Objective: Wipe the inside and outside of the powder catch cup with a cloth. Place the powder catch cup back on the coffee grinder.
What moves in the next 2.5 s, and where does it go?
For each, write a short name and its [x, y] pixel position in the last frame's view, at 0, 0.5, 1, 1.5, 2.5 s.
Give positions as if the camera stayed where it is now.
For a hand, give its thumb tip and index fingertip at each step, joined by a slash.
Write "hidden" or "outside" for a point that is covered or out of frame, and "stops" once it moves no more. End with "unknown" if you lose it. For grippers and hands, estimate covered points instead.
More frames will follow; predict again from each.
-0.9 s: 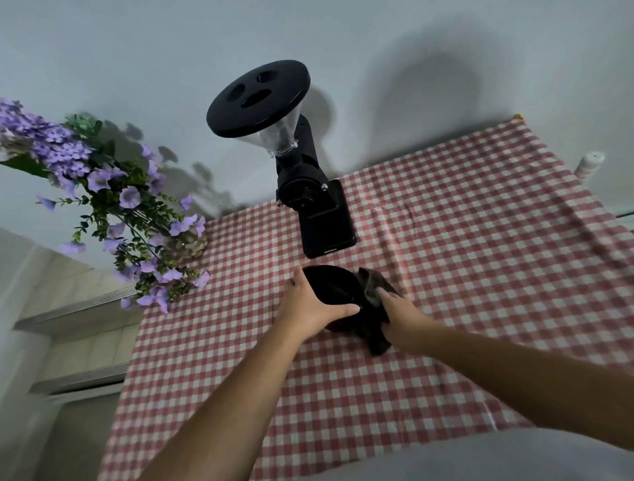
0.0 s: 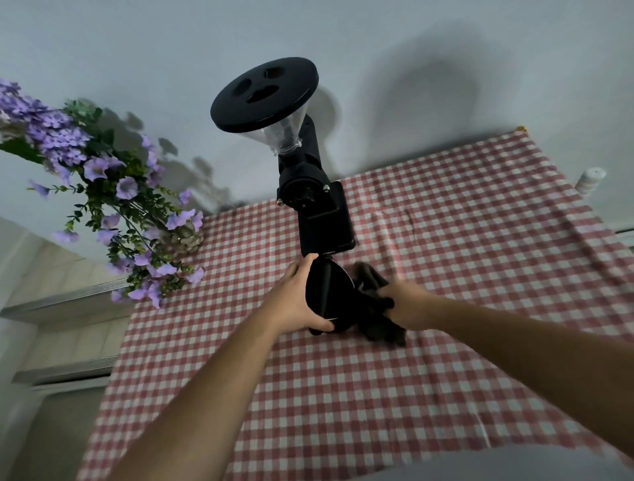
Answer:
black powder catch cup: [333, 294] [336, 297] [337, 294] [332, 288] [325, 279]
dark cloth: [377, 305] [373, 295] [368, 291] [413, 242] [417, 317]
left hand: [335, 328]/[319, 253] [321, 328]/[330, 252] [327, 329]/[329, 251] [303, 308]/[337, 242] [290, 286]/[287, 274]
right hand: [384, 307]/[374, 309] [376, 298]/[368, 296] [376, 296]/[360, 278] [428, 258]/[407, 234] [356, 250]/[346, 248]

